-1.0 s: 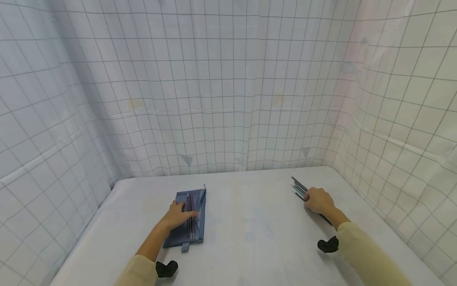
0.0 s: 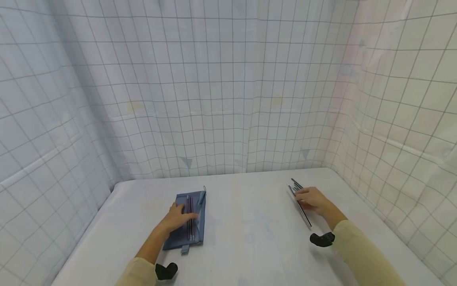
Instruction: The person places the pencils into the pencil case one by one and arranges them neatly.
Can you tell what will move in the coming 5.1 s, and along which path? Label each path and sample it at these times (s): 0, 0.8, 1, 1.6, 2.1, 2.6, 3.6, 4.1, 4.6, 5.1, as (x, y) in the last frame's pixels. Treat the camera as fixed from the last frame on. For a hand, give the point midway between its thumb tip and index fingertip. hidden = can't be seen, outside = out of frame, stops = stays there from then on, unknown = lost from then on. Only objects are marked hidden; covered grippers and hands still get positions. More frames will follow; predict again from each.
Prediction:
dark pencil: (300, 207) (285, 206) (280, 207) (265, 208) (256, 210) (249, 211) (228, 217) (218, 217) (209, 218) (203, 218)
right hand: (287, 197) (273, 198) (270, 198) (256, 199) (246, 201) (239, 201) (218, 207) (209, 207) (199, 209) (194, 207)

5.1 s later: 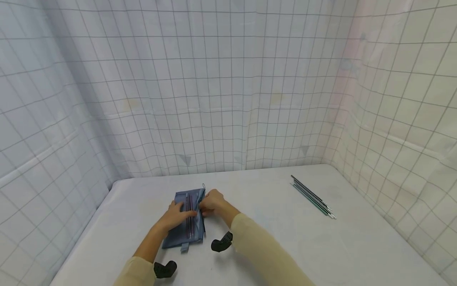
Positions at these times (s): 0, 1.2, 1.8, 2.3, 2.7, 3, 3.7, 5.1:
right hand: (193, 206) (190, 205) (196, 204) (205, 199) (212, 197) (221, 196) (253, 191) (300, 197)

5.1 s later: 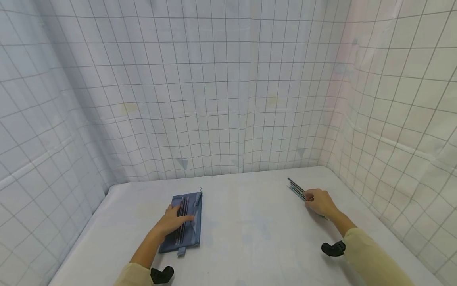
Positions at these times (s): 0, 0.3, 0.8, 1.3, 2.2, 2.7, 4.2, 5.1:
green pencil: (306, 203) (306, 203) (306, 203) (302, 200) (280, 201) (268, 202) (220, 210) (205, 215)
right hand: (297, 199) (297, 201) (297, 204) (294, 199) (270, 200) (259, 202) (212, 210) (195, 214)

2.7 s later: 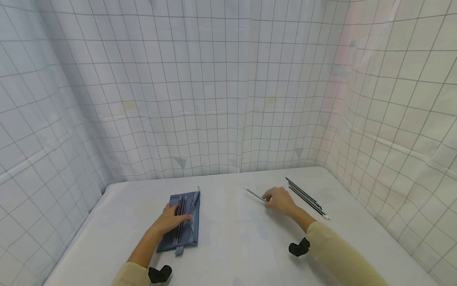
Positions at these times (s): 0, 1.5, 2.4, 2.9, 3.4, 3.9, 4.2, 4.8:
green pencil: (266, 202) (219, 210) (203, 214) (194, 219) hidden hidden hidden hidden
right hand: (257, 201) (210, 210) (193, 214) (185, 214) (185, 214) (190, 213) (195, 209) (208, 203)

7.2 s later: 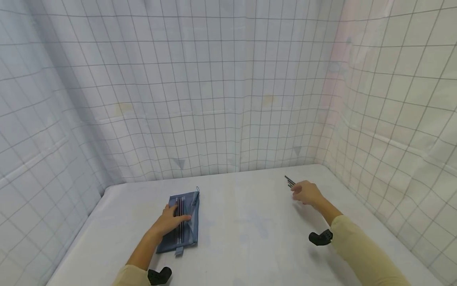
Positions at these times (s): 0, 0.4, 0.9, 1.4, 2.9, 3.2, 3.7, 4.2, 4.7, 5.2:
black pencil with white tip: hidden hidden hidden (307, 197) (296, 190) (291, 190) (281, 193) (270, 196) (262, 200) (253, 203)
right hand: (285, 194) (297, 195) (302, 200) (301, 200) (289, 191) (284, 192) (273, 195) (263, 199) (256, 201) (246, 204)

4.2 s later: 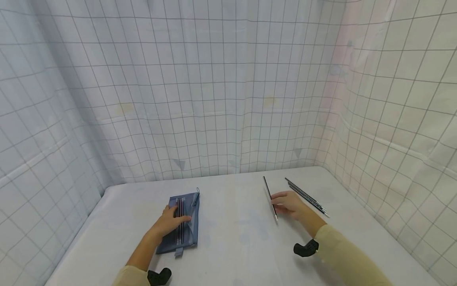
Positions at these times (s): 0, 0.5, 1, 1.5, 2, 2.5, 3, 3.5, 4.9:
black pencil with white tip: (271, 198) (263, 202) (254, 205) (236, 209) (222, 212) (205, 217) (195, 218) (190, 220) hidden
right hand: (263, 200) (256, 203) (246, 205) (229, 210) (215, 214) (197, 217) (188, 216) (184, 215) (206, 203)

